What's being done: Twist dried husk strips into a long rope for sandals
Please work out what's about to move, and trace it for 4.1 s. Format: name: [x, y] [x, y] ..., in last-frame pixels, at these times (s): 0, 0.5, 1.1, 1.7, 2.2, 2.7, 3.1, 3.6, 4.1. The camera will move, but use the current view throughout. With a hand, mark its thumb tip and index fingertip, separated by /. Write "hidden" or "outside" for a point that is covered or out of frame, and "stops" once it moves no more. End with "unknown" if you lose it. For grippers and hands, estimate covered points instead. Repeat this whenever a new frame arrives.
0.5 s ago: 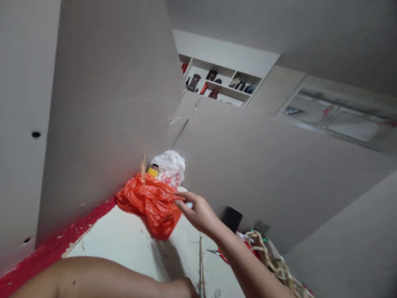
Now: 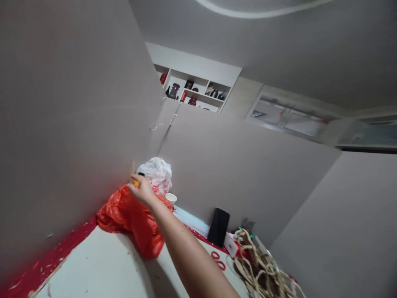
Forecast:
twisted husk rope: [198, 295] [199, 296] outside outside outside outside outside outside outside
wide dried husk strip: [133, 172] [204, 245] outside outside outside outside outside outside outside
right hand: [129, 185]/[129, 177] [202, 231]/[201, 218] outside [197, 272]/[200, 295] [197, 262]/[192, 265] [189, 279]/[185, 280] outside outside outside

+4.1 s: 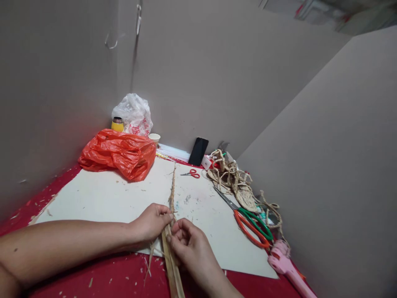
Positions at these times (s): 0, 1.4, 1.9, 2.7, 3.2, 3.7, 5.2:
wide dried husk strip: [172, 265] [162, 262] [171, 247] [97, 197] stops
narrow dried husk strip: hidden hidden [184, 254] [190, 217] [186, 223] [182, 215] hidden

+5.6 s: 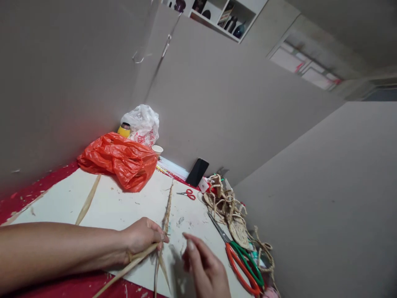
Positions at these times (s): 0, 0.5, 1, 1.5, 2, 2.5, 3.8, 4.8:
left hand: [170, 239]/[166, 243] [169, 239]/[165, 233] [167, 240]/[169, 243] [167, 257]/[169, 256] [169, 236]/[168, 242] [171, 245]/[169, 257] [174, 246]/[165, 257] [168, 248]/[167, 264]
right hand: [184, 245]/[176, 237] [166, 232]/[163, 250] [171, 239]/[170, 255] [167, 240]/[170, 261] [169, 239]/[169, 254] [170, 242]/[171, 256] [161, 250]/[154, 270] [165, 241]/[169, 267]

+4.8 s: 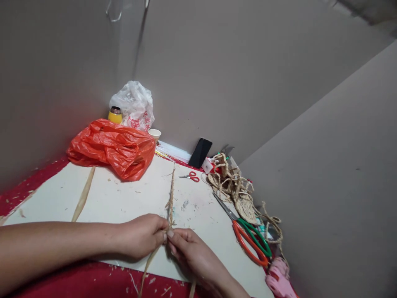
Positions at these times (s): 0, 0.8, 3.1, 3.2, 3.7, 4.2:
left hand: [171, 237]/[172, 252] [161, 286]/[161, 293] unknown
right hand: [167, 230]/[174, 255] [169, 233]/[168, 247] [167, 234]/[168, 257] [167, 235]/[172, 260] [168, 236]/[176, 260] [174, 240]/[172, 251]

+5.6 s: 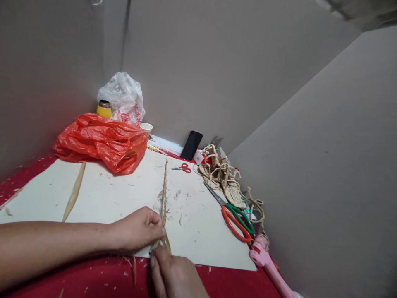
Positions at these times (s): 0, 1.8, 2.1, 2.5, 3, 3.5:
right hand: [146, 264]/[147, 271] [167, 230]/[164, 244] [166, 229]/[164, 246] [164, 233]/[163, 251] [168, 242]/[169, 263] [145, 277]/[147, 293]

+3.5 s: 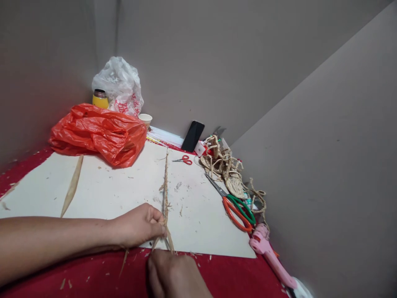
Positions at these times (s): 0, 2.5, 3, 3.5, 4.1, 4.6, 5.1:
twisted husk rope: [166, 201] [162, 202] [160, 198] [157, 194] [162, 199] [162, 197] [162, 195]
wide dried husk strip: [73, 186] [73, 186] [85, 190] [174, 205] [169, 243] [159, 250] [177, 244]
left hand: [171, 234]/[164, 240] [162, 230]/[161, 239] unknown

